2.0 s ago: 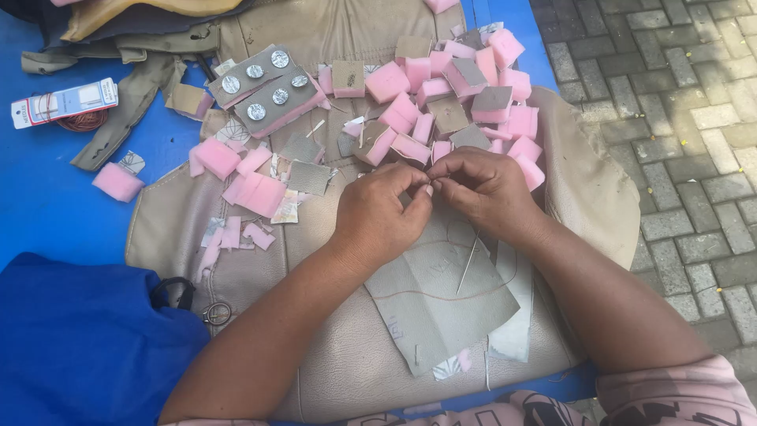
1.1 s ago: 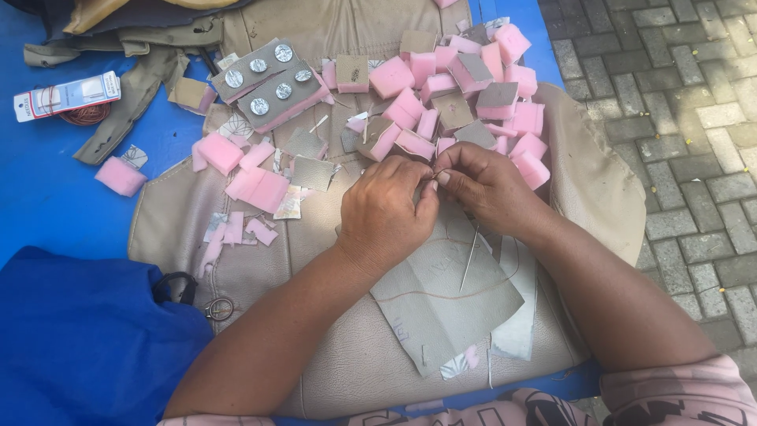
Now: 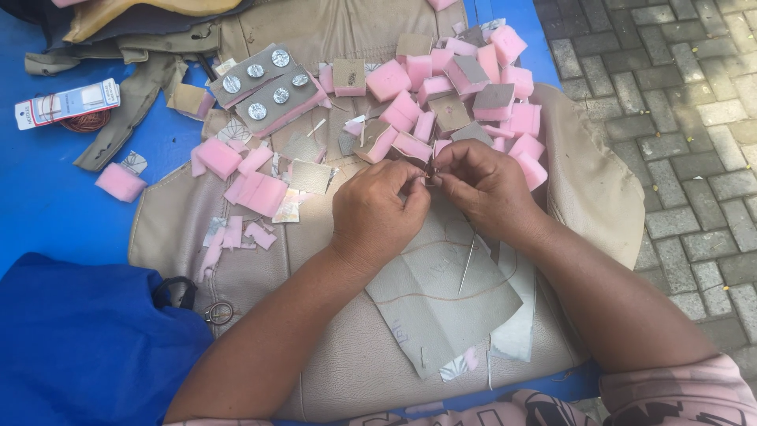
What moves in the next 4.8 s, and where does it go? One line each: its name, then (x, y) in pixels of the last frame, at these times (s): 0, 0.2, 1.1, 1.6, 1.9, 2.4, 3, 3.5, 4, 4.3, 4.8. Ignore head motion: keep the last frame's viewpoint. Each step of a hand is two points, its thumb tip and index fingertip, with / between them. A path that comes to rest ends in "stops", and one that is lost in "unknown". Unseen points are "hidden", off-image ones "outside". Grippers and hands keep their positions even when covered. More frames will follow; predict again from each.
gray square fabric piece: (442, 290) (442, 290) (442, 290) (437, 283) (423, 265) (433, 267) (438, 252) (442, 244) (457, 247) (445, 240) (436, 227)
sewing needle with brown thread: (467, 265) (467, 265) (467, 265) (467, 265) (467, 265) (467, 265) (467, 265) (467, 265) (467, 265) (467, 265) (481, 178)
left hand: (414, 180)/(414, 180) (412, 181)/(412, 182) (408, 178)/(408, 176) (411, 187)/(410, 175) (390, 176)/(400, 177) (396, 179)/(404, 184) (376, 179)/(384, 179) (354, 193)/(366, 185) (413, 216)/(445, 160) (381, 176)/(390, 155) (374, 178)/(379, 155)
right hand: (430, 177)/(431, 165) (438, 171)/(440, 161) (452, 160)/(449, 163) (466, 253)/(461, 257) (438, 222)/(437, 217) (410, 233)/(407, 212) (434, 172)/(427, 172) (451, 161)/(442, 156) (450, 164)/(442, 156) (488, 207)/(514, 215) (494, 180)/(495, 173)

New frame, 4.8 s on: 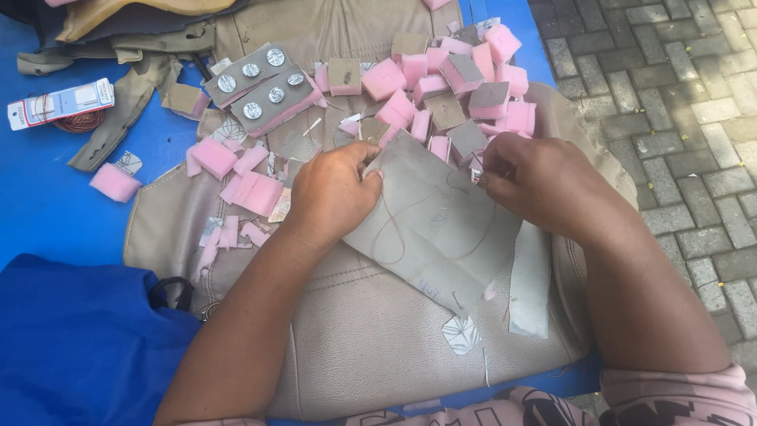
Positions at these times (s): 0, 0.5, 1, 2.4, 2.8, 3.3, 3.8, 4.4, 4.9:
gray square fabric piece: (433, 225) (429, 241) (429, 241) (457, 194) (434, 167) (421, 239) (430, 252) stops
sewing needle with brown thread: (477, 173) (478, 224) (696, 95) (543, 79) (537, 83) (475, 137) (422, 183) (421, 170) (424, 168)
left hand: (371, 176)/(376, 153) (440, 204)/(463, 191) (440, 259)/(453, 256) (415, 241)/(423, 179) (402, 157)/(404, 179) (399, 191)/(403, 146) (393, 184)/(399, 187) (391, 177)/(388, 171) (388, 178)/(387, 175)
right hand: (490, 177)/(491, 170) (473, 229)/(455, 207) (658, 147)/(649, 148) (516, 112)/(512, 118) (509, 114)/(503, 117) (444, 180)/(461, 198) (458, 175)/(442, 175) (467, 168)/(454, 170) (468, 169)/(457, 172)

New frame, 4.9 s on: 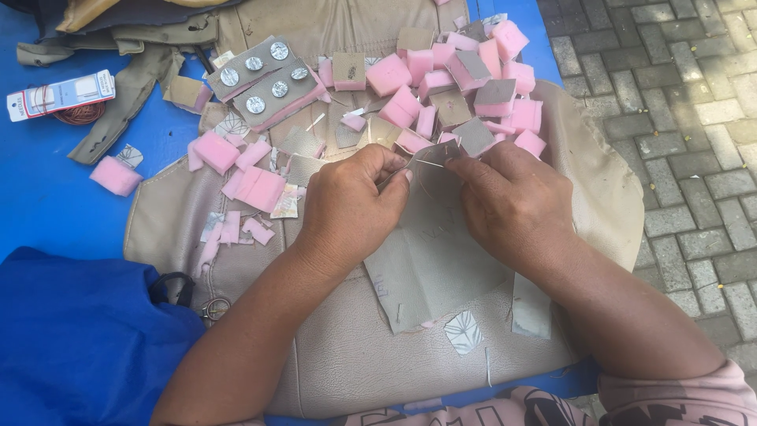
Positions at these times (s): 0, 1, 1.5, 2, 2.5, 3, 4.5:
gray square fabric piece: (433, 246) (432, 246) (439, 262) (437, 253) (428, 265) (422, 265) (433, 263)
sewing needle with brown thread: (431, 163) (429, 164) (438, 166) (446, 168) (449, 174) hidden (412, 183)
left hand: (392, 173)/(392, 170) (393, 166)/(394, 164) (416, 178)/(416, 178) (407, 180)/(418, 180) (423, 189)/(434, 194) (419, 184)/(430, 190) (439, 181)/(444, 172)
right hand: (473, 166)/(462, 169) (474, 167)/(460, 172) (458, 167)/(446, 168) (473, 152)/(455, 159) (466, 161)/(453, 171) (465, 162)/(450, 168) (453, 186)/(463, 176)

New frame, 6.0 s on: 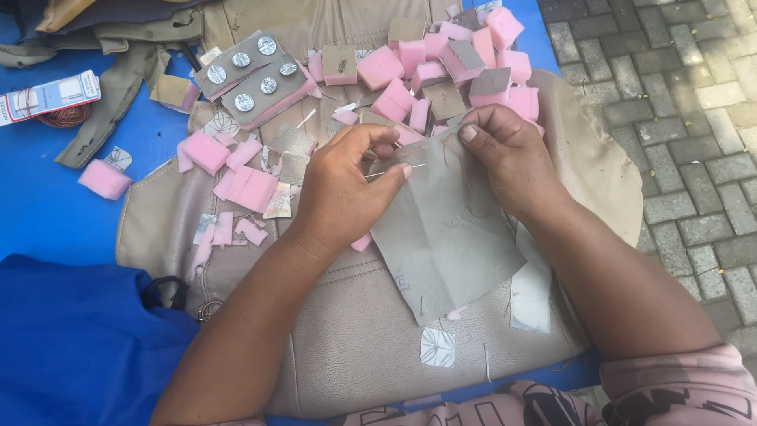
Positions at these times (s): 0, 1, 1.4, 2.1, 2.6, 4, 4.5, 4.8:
gray square fabric piece: (445, 227) (443, 210) (436, 213) (440, 220) (441, 221) (425, 387) (425, 315) (423, 287)
sewing needle with brown thread: (396, 170) (153, 72) (244, 110) (401, 176) (395, 189) (464, 203) (747, 70) (713, 136)
left hand: (403, 167)/(396, 142) (159, 85)/(144, 80) (193, 79)/(211, 67) (390, 153)/(399, 150) (415, 164)/(408, 121) (457, 222)/(466, 197) (395, 207)/(399, 165) (373, 189)/(393, 156)
right hand: (465, 127)/(461, 129) (472, 123)/(469, 125) (464, 125)/(465, 128) (470, 134)/(464, 136) (470, 137)/(464, 137) (488, 186)/(481, 177) outside/(746, 63) (736, 132)/(707, 137)

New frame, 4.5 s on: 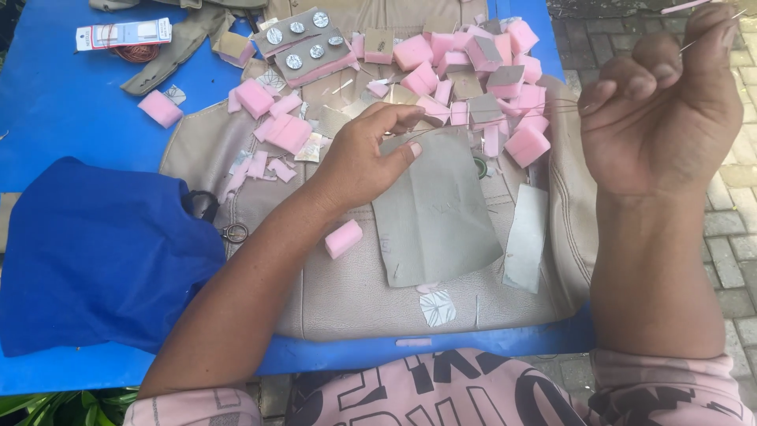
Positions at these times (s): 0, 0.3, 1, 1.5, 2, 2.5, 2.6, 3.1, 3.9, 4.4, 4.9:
gray square fabric piece: (435, 209) (434, 199) (432, 187) stops
sewing needle with brown thread: (707, 32) (675, 61) (635, 59) (668, 24) (609, 31) (541, 53) (548, 48) (557, 65) (573, 32) (581, 28) (589, 28)
left hand: (414, 149)/(422, 112) (395, 138)/(416, 110) (447, 207)/(475, 140) (445, 192)/(438, 144) (446, 188)/(444, 152) (461, 198)/(466, 198) (485, 255)/(488, 255) (467, 211)/(479, 169) (458, 299)/(465, 311) (460, 377)/(460, 376) (464, 380)/(462, 384)
right hand: (723, 31)/(706, 26) (693, 60)/(670, 57) (634, 71)/(622, 63) (675, 28)/(659, 15) (608, 43)/(594, 41) (535, 64)/(525, 68) (544, 55)/(536, 57) (559, 73)/(541, 73) (565, 38)/(562, 44) (574, 33)/(570, 40) (576, 44)/(579, 39)

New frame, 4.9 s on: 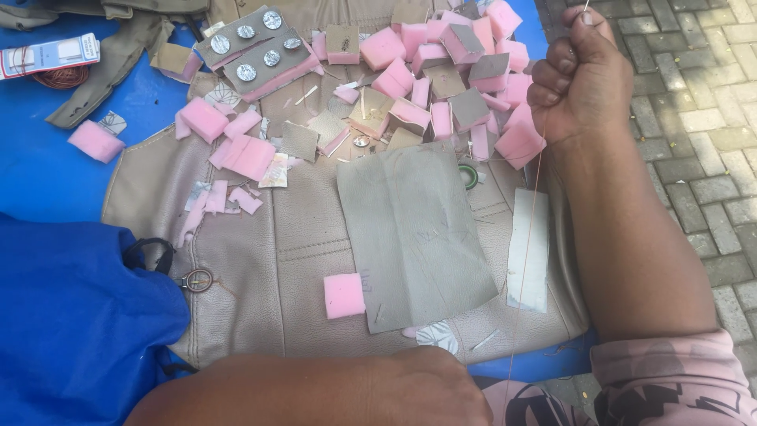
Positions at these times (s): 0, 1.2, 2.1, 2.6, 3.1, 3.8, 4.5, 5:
gray square fabric piece: (414, 237) (405, 217) (400, 214) (403, 210) (414, 213) (415, 219) (412, 222) (409, 224)
sewing needle with brown thread: (585, 7) (410, 153) (398, 143) (394, 143) (392, 137) hidden hidden (381, 160)
left hand: (473, 422)/(471, 424) (371, 151)/(366, 144) (375, 146)/(376, 142) (376, 150)/(381, 146) (362, 141)/(372, 153) (367, 146)/(383, 155) (371, 142)/(382, 152) (380, 152)/(389, 161)
right hand: (571, 26)/(574, 22) (430, 157)/(413, 152) (425, 138)/(415, 144) (424, 143)/(414, 146) (426, 132)/(411, 138) (413, 135)/(401, 141) (401, 152)/(401, 142) (403, 164)/(404, 154)

